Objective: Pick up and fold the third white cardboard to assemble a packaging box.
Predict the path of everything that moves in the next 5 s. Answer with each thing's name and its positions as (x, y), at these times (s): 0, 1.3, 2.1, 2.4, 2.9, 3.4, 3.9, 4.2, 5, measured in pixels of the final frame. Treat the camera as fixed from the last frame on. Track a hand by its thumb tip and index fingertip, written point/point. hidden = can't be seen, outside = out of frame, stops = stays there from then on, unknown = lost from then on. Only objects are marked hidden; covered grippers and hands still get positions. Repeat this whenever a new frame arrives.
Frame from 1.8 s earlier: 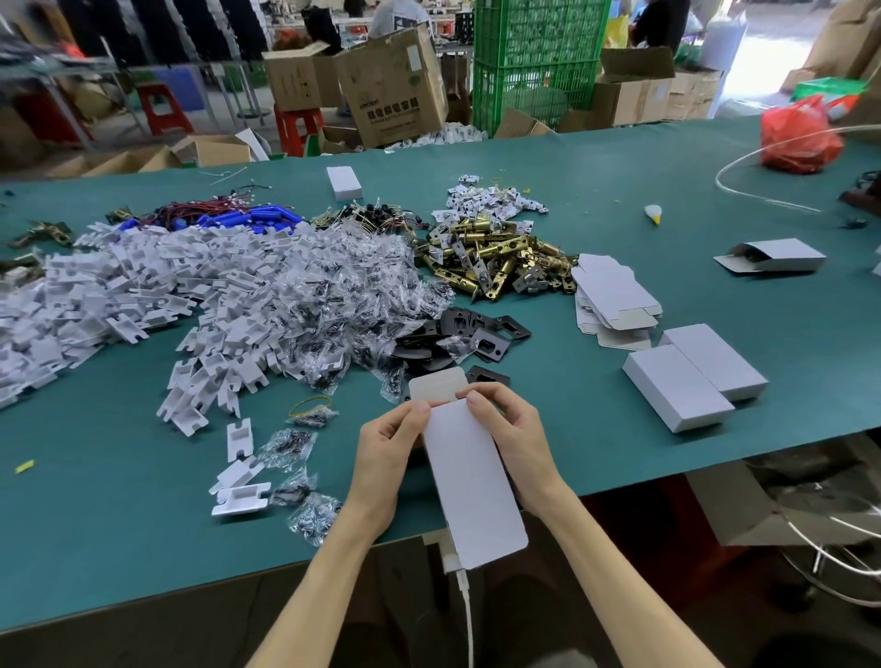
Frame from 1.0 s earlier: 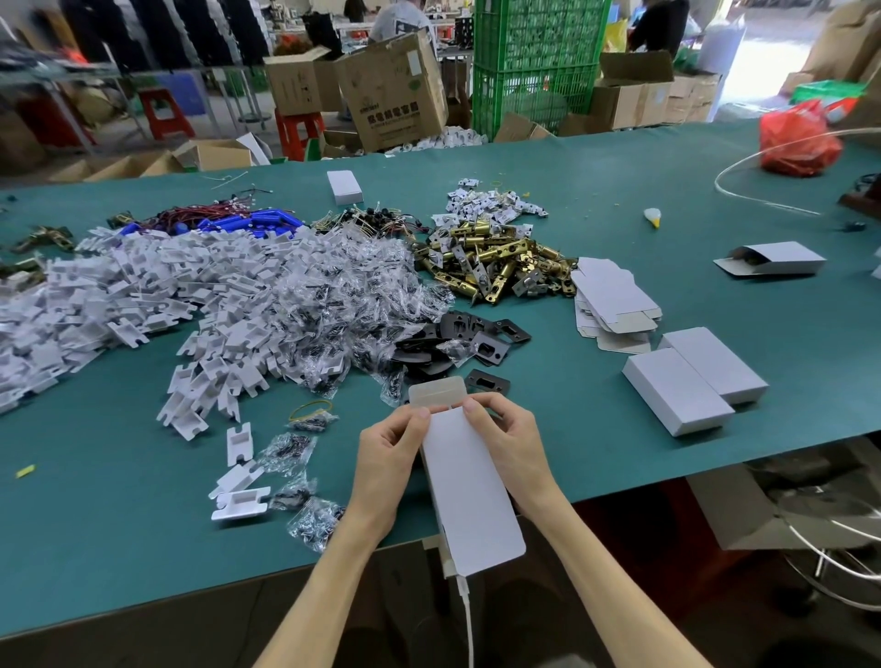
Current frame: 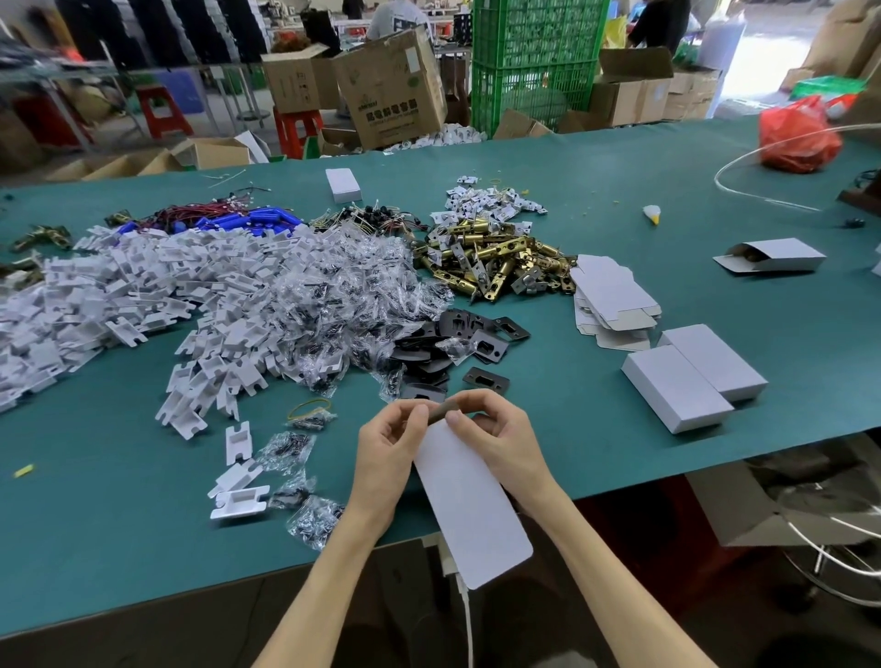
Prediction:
white cardboard box: (468, 493) (477, 494) (478, 489) (477, 488) (474, 479) (468, 457) (428, 370) (431, 377) (425, 406)
left hand: (425, 406)/(438, 408) (437, 417)/(424, 438) (435, 413)/(434, 433) (435, 413)/(437, 429) (437, 413)/(445, 409) (425, 426)/(439, 384) (448, 421)/(437, 413) (431, 404)/(431, 404) (405, 394)/(411, 408)
right hand: (450, 414)/(450, 403) (452, 418)/(462, 422) (457, 413)/(463, 413) (460, 409)/(456, 407) (470, 400)/(472, 409) (481, 392)/(475, 403) (495, 377)/(466, 382) (464, 399)/(458, 401) (472, 392)/(469, 375)

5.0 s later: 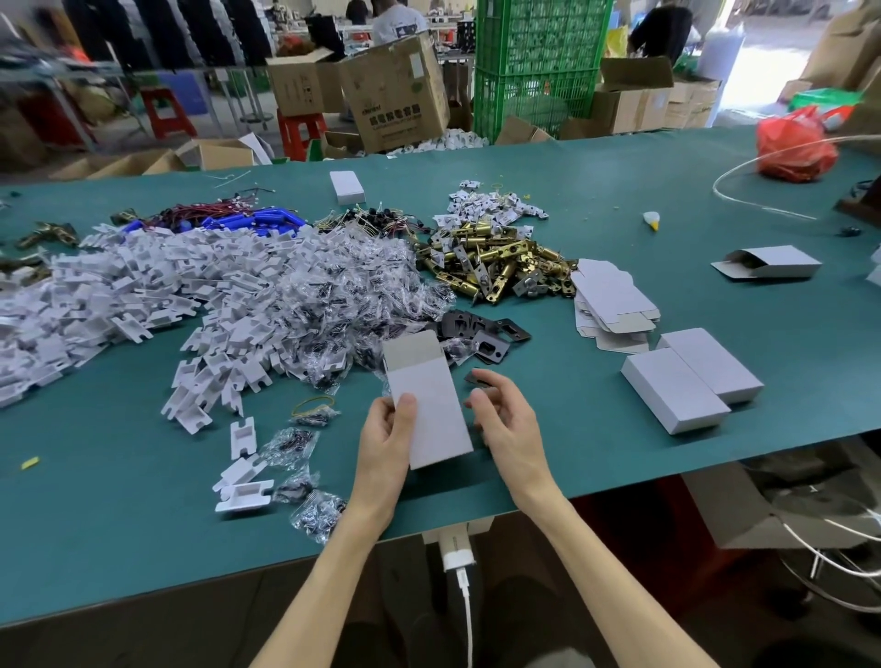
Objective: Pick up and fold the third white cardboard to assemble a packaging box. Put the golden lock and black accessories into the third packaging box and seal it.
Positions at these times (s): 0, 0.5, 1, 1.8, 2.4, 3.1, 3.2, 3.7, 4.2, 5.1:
white cardboard box: (428, 404) (429, 406) (435, 408) (438, 406) (444, 405) (445, 409) (443, 407) (437, 408) (419, 394) (406, 403)
golden lock latch: hidden hidden hidden (460, 290) (459, 310) (446, 349) (442, 350) hidden hidden hidden
black strike plate: (485, 393) (485, 393) (485, 393) (485, 393) (485, 393) hidden hidden hidden (486, 381) (467, 393)
left hand: (408, 391)/(414, 405) (410, 393)/(412, 413) (419, 393)/(419, 412) (423, 393)/(422, 416) (431, 396)/(431, 393) (433, 400)/(428, 382) (432, 401)/(427, 382) (431, 399)/(425, 385) (402, 396)/(403, 392) (384, 392)/(392, 404)
right hand: (474, 391)/(471, 374) (463, 342)/(462, 328) (475, 293)/(490, 281) (469, 286)/(471, 291) (434, 349)/(451, 328) (415, 348)/(441, 348) (414, 346)/(436, 342) (418, 371)/(417, 383) (478, 390)/(494, 362) (433, 317)/(423, 311)

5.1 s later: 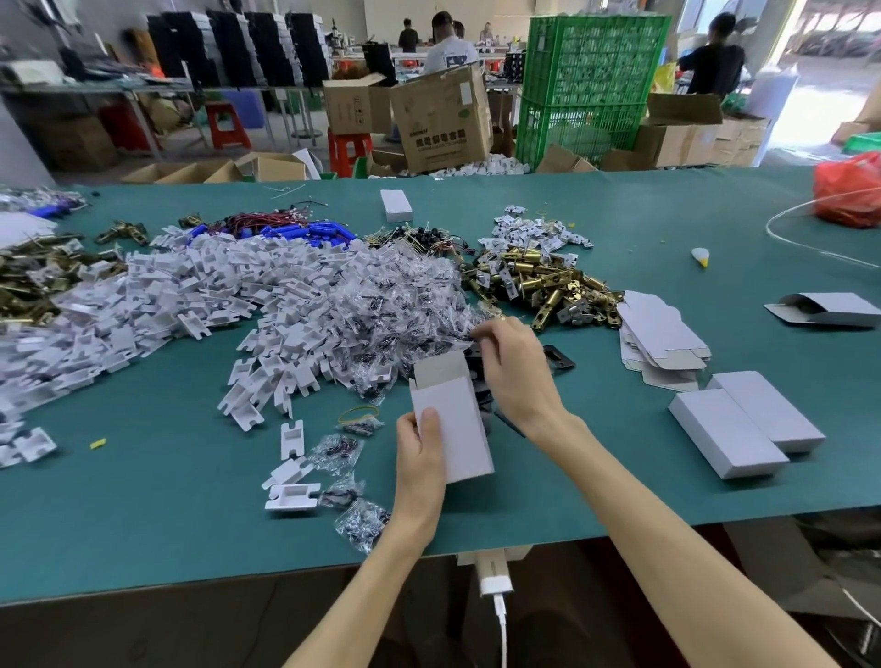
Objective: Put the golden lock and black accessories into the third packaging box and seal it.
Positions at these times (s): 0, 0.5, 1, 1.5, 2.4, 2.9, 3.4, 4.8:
white cardboard box: (453, 420) (477, 410) (478, 412) (478, 411) (481, 424) stops
black strike plate: (507, 420) (507, 420) (507, 420) (507, 420) (507, 420) (507, 420) (507, 420) (505, 332)
left hand: (433, 407)/(438, 420) (458, 432)/(452, 402) (451, 435)/(456, 406) (453, 434)/(459, 411) (469, 414)/(456, 397) (470, 413)/(453, 392) (469, 414)/(450, 394) (472, 419)/(452, 403)
right hand: (487, 338)/(477, 331) (398, 382)/(384, 376) (400, 376)/(394, 387) (397, 381)/(392, 383) (484, 349)/(476, 331) (488, 370)/(478, 378) (501, 359)/(486, 358) (508, 331)/(512, 318)

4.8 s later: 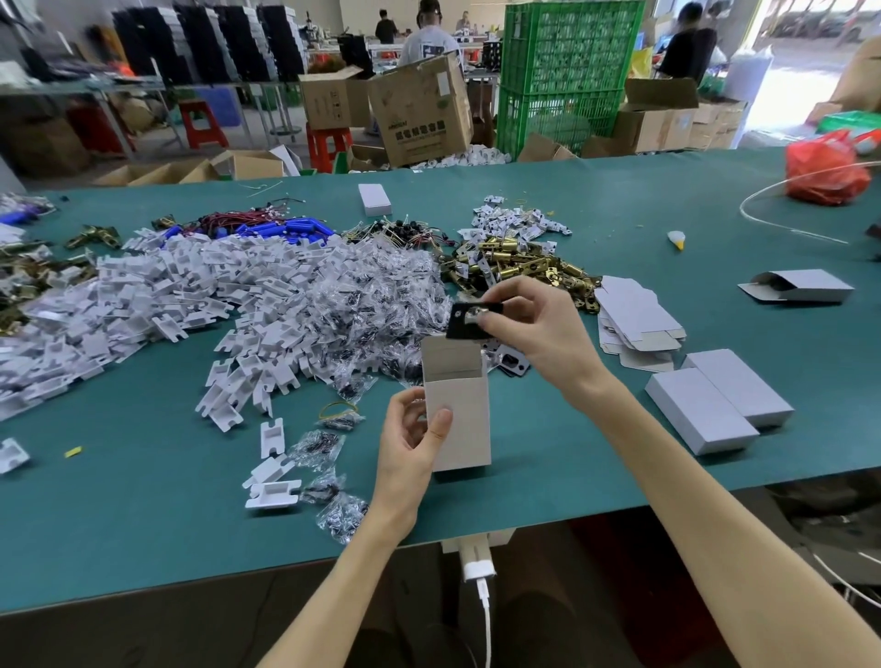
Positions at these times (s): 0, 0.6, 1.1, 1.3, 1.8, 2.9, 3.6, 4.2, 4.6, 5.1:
white cardboard box: (457, 410) (458, 413) (456, 411) (456, 412) (458, 393) (456, 409) (457, 409) (457, 410) (458, 410) (459, 437)
black strike plate: (474, 320) (444, 371) hidden hidden hidden hidden hidden hidden hidden hidden
left hand: (448, 409)/(429, 393) (447, 408)/(429, 394) (445, 407)/(428, 395) (447, 406)/(429, 397) (441, 419)/(432, 388) (448, 403)/(424, 372) (450, 406)/(420, 359) (448, 407)/(424, 361) (445, 406)/(428, 363) (447, 409)/(435, 392)
right hand: (479, 320)/(483, 306) (446, 356)/(453, 359) (451, 364)/(457, 378) (451, 340)/(443, 346) (378, 347)/(370, 351) (399, 313)/(408, 276) (457, 352)/(458, 359) (459, 371)/(463, 374) (463, 381)/(478, 351) (467, 397)/(466, 391)

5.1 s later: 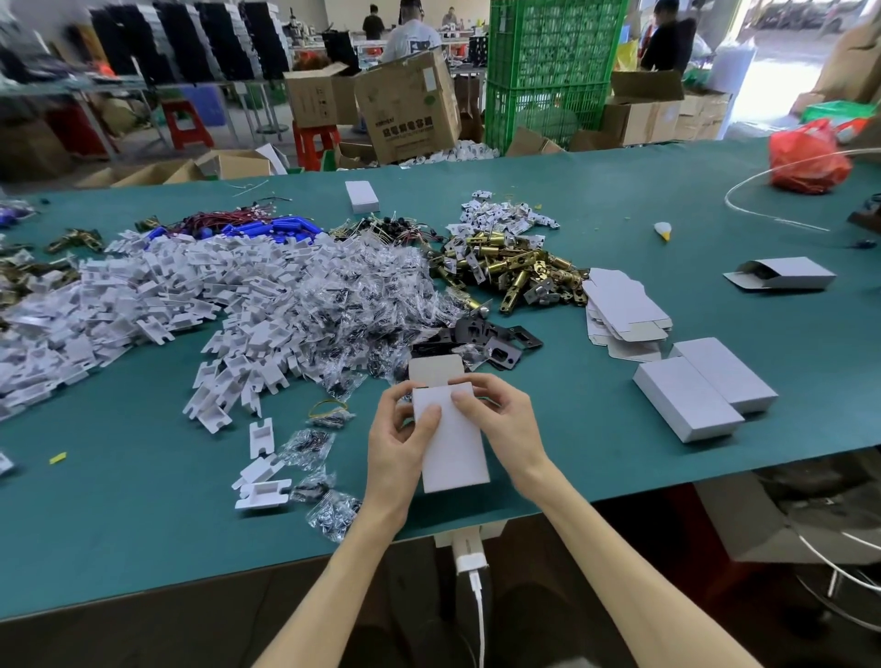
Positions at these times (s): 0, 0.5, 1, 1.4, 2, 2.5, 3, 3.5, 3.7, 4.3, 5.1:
white cardboard box: (449, 431) (450, 451) (450, 457) (456, 468) (455, 470) (456, 469) (457, 470) (456, 470) (459, 468) (469, 456) (542, 422)
left hand: (436, 403)/(423, 387) (428, 405)/(431, 411) (425, 400)/(403, 383) (426, 401)/(433, 418) (425, 401)/(433, 410) (431, 410)/(432, 408) (434, 408)/(431, 418) (435, 411)/(428, 420) (434, 409)/(432, 418) (434, 412)/(442, 411) (431, 419)/(448, 413)
right hand: (456, 391)/(455, 386) (457, 401)/(453, 404) (452, 406)/(459, 389) (445, 418)/(450, 411) (444, 418)/(450, 395) (447, 417)/(451, 398) (442, 423)/(451, 395) (443, 421)/(449, 403) (449, 417)/(452, 405) (463, 405)/(468, 402) (452, 389)/(468, 358)

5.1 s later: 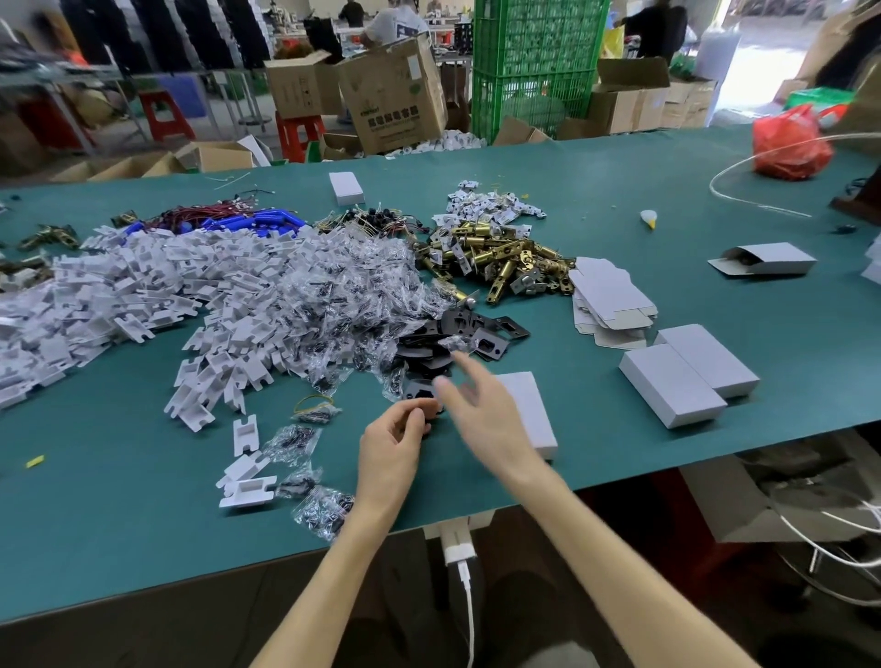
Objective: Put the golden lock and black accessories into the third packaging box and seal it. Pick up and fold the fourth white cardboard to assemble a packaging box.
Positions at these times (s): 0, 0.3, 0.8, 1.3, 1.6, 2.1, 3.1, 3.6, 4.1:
white cardboard box: (524, 413) (524, 413) (633, 381) (669, 365) stops
flat white cardboard box blank: (614, 291) (614, 291) (614, 291) (614, 291) (612, 285) (594, 287) (411, 366) (436, 370) (425, 364)
left hand: (418, 411)/(435, 405) (416, 412)/(433, 404) (418, 413)/(436, 406) (417, 413)/(438, 407) (417, 411)/(438, 406) (418, 412)/(438, 407) (418, 359)/(425, 376) (418, 387)/(419, 386) (412, 388)/(425, 391)
right hand: (437, 381)/(453, 349) (450, 385)/(481, 362) (557, 361)/(566, 344) (582, 335)/(586, 319) (605, 331)/(611, 317) (637, 285)/(623, 274) (465, 375)/(437, 386) (460, 396)/(458, 382) (465, 389)/(474, 352)

